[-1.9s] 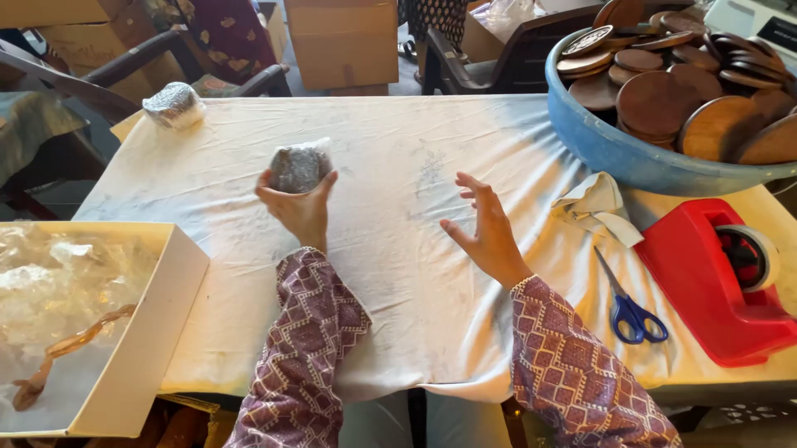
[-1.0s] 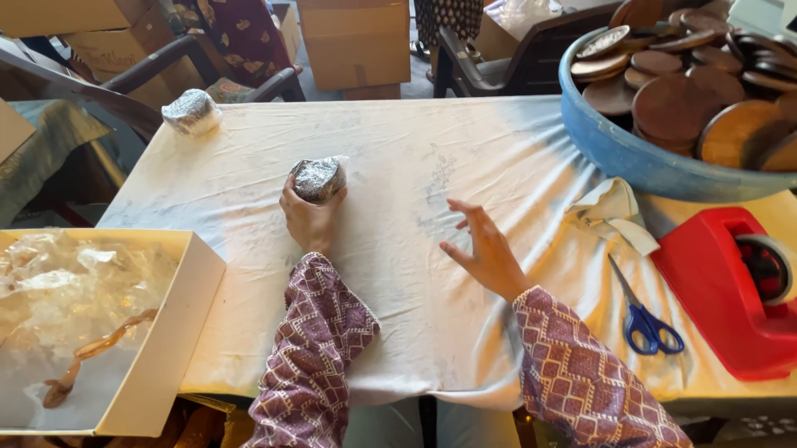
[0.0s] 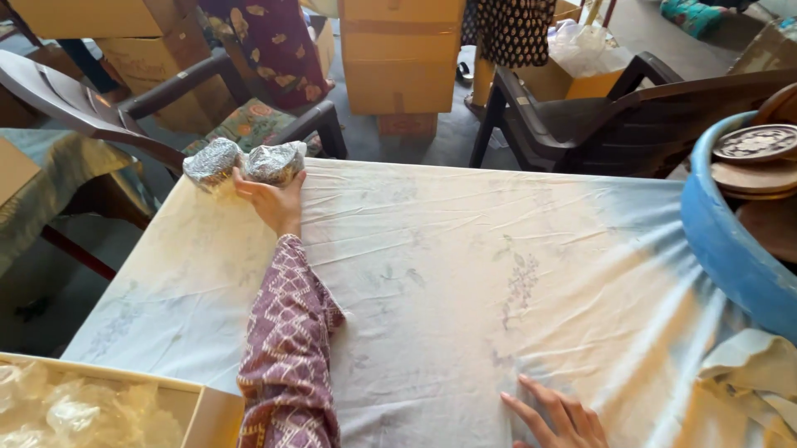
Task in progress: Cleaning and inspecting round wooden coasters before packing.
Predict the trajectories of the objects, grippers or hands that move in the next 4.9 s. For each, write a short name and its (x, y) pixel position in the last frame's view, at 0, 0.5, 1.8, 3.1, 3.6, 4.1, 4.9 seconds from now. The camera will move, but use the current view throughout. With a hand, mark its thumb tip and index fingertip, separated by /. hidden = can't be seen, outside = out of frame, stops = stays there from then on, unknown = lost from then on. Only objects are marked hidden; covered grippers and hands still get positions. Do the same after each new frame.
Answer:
plastic-wrapped coaster set: (274, 164) (276, 165) (292, 172) stops
left hand: (305, 170)/(232, 167) (303, 170)/(217, 169) (325, 179)/(261, 149) unknown
right hand: (513, 442)/(510, 398) (511, 424)/(508, 381) (507, 418)/(506, 372) (558, 355)/(559, 331) (554, 359)/(553, 334) (556, 366)/(557, 339) (616, 334)/(625, 302)

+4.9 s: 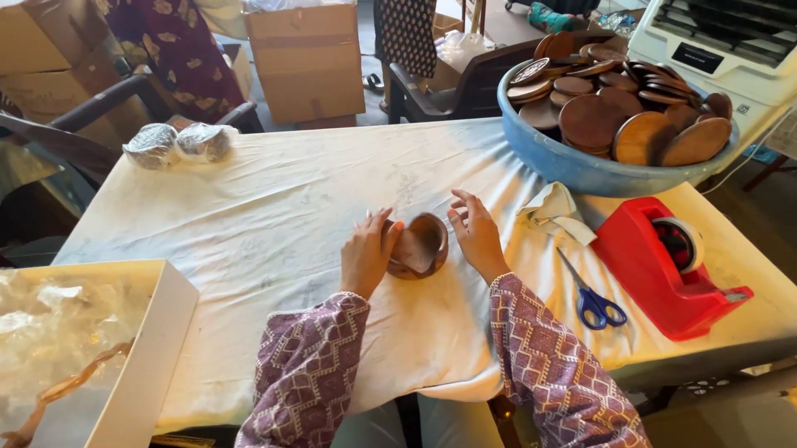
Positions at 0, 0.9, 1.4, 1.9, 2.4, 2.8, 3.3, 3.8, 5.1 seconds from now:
round wooden coaster holder: (416, 246) (415, 242) (384, 240) (395, 234) (406, 231) (404, 237) (398, 231) (391, 234) (402, 245)
cream wiping cloth: (555, 212) (539, 207) (408, 222) (411, 216) (401, 235) (432, 222) (396, 232) (394, 240) (426, 223)
left hand: (400, 227)/(390, 212) (416, 266)/(400, 255) (359, 212)/(374, 221) (374, 217)/(392, 224) (378, 215)/(394, 218) (373, 215)/(393, 217) (364, 217)/(385, 219) (354, 222)/(372, 218) (373, 222)/(395, 229)
right hand: (450, 211)/(454, 190) (538, 198)/(544, 192) (413, 232)/(400, 205) (402, 259)/(377, 242) (394, 288)/(373, 270) (434, 214)/(428, 197) (389, 273)/(365, 257) (402, 257)/(387, 239) (429, 221)/(425, 206)

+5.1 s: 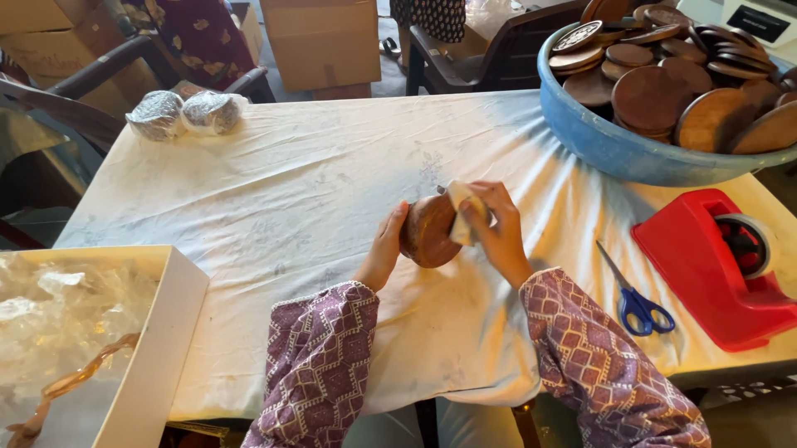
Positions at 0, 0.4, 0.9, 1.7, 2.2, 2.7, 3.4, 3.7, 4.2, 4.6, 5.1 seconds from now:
round wooden coaster holder: (431, 230) (433, 234) (445, 238) (439, 234) (434, 218) (436, 213) (430, 216) (433, 219) (441, 217) (430, 218) (441, 216)
cream wiping cloth: (464, 210) (439, 218) (464, 205) (452, 211) (453, 208) (469, 196) (457, 203) (463, 204) (474, 194) (443, 212) (473, 194)
left hand: (401, 205)/(423, 213) (404, 210)/(423, 222) (416, 215)/(426, 231) (451, 252)/(443, 239) (450, 240)/(435, 211) (432, 239)/(423, 233) (431, 242)/(426, 232) (432, 243)/(432, 220) (434, 245)/(437, 210) (432, 245)/(433, 222) (433, 243)/(434, 218)
right hand: (465, 207)/(460, 190) (433, 251)/(414, 229) (475, 198)/(458, 194) (441, 224)/(432, 195) (455, 216)/(456, 185) (466, 200)/(462, 196) (456, 209)/(452, 194) (463, 213)/(461, 193) (476, 199)/(467, 195) (439, 233)/(433, 201) (478, 194)/(466, 188)

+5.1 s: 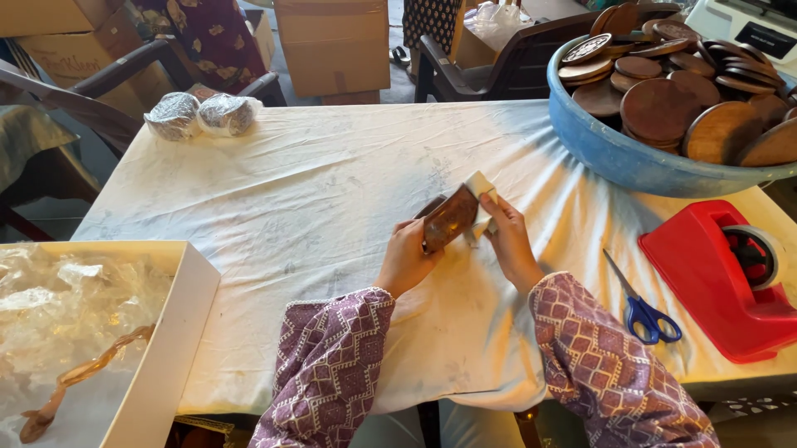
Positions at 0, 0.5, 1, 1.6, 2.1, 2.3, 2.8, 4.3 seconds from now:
round wooden coaster holder: (448, 219) (440, 212) (440, 211) (448, 223) (431, 223) (435, 227) (430, 225) (453, 224)
cream wiping cloth: (481, 199) (455, 207) (479, 201) (483, 207) (453, 210) (464, 209) (458, 209) (480, 197)
left hand: (440, 246)/(441, 221) (436, 244)/(437, 235) (443, 239)/(441, 218) (453, 240)/(424, 183) (455, 240)/(420, 214) (454, 238)/(420, 219) (454, 238)/(421, 220) (453, 247)/(453, 231)
right hand: (486, 199)/(474, 193) (435, 242)/(423, 214) (483, 197)/(468, 195) (483, 202)/(469, 195) (453, 233)/(443, 204) (464, 213)/(457, 194) (452, 229)/(446, 198) (483, 200)/(474, 192)

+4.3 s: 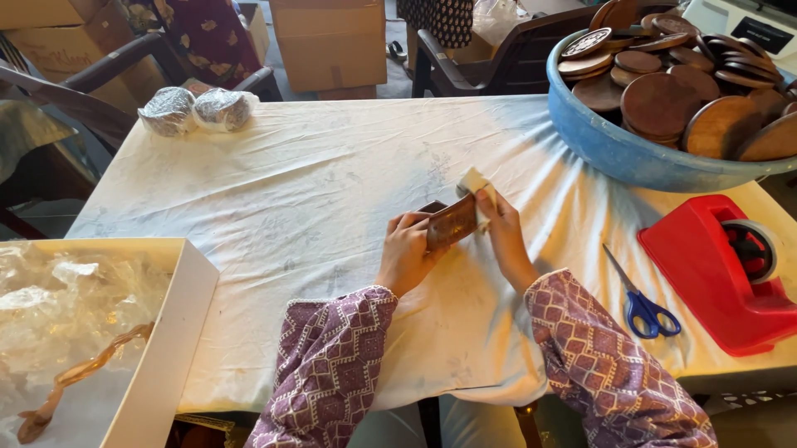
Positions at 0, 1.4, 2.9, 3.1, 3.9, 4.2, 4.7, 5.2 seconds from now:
round wooden coaster holder: (451, 221) (442, 221) (444, 212) (445, 217) (447, 213) (452, 211) (441, 213) (427, 209)
cream wiping cloth: (478, 194) (467, 203) (440, 217) (464, 201) (448, 208) (485, 194) (473, 204) (445, 207)
left hand: (451, 245)/(451, 229) (447, 245)/(445, 240) (441, 247)/(441, 232) (452, 243)/(449, 238) (442, 242)/(443, 230) (462, 237)/(454, 228) (450, 230)/(429, 173) (452, 236)/(405, 172)
right hand: (481, 198)/(472, 189) (456, 218)/(450, 192) (426, 251)/(412, 218) (464, 205)/(460, 181) (434, 239)/(424, 205) (491, 194)/(473, 191) (473, 203)/(463, 193) (445, 226)/(440, 191)

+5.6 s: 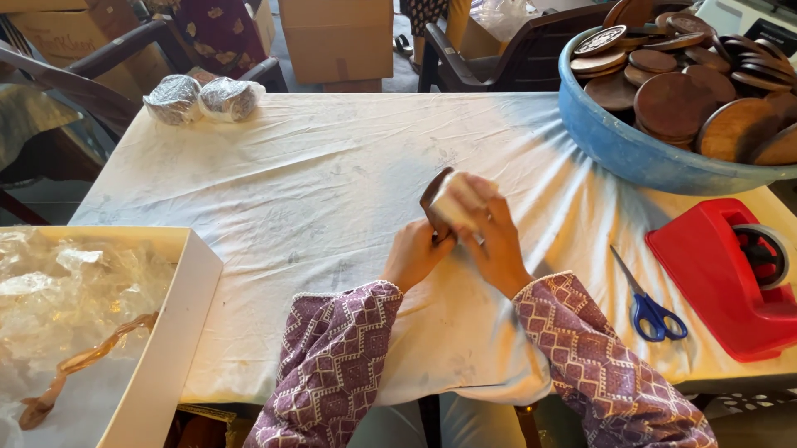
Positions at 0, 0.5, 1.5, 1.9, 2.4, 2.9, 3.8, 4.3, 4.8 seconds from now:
round wooden coaster holder: (441, 203) (456, 207) (443, 209) (446, 206) (449, 206) (430, 213) (446, 228) (437, 220) (428, 208)
cream wiping cloth: (456, 203) (487, 189) (462, 195) (469, 185) (457, 199) (444, 208) (461, 200) (456, 199) (446, 201)
left hand: (453, 238)/(441, 237) (458, 237)/(450, 238) (452, 239)/(441, 238) (452, 239)/(441, 238) (449, 244)/(438, 241) (399, 200)/(433, 199) (417, 195)/(440, 189) (400, 190)/(431, 187) (383, 189)/(413, 185)
right hand: (455, 225)/(452, 187) (492, 190)/(481, 181) (458, 216)/(466, 175) (470, 194)/(464, 172) (442, 227)/(436, 192) (432, 239)/(419, 203) (452, 227)/(443, 190) (448, 227)/(439, 190) (443, 232)/(435, 195)

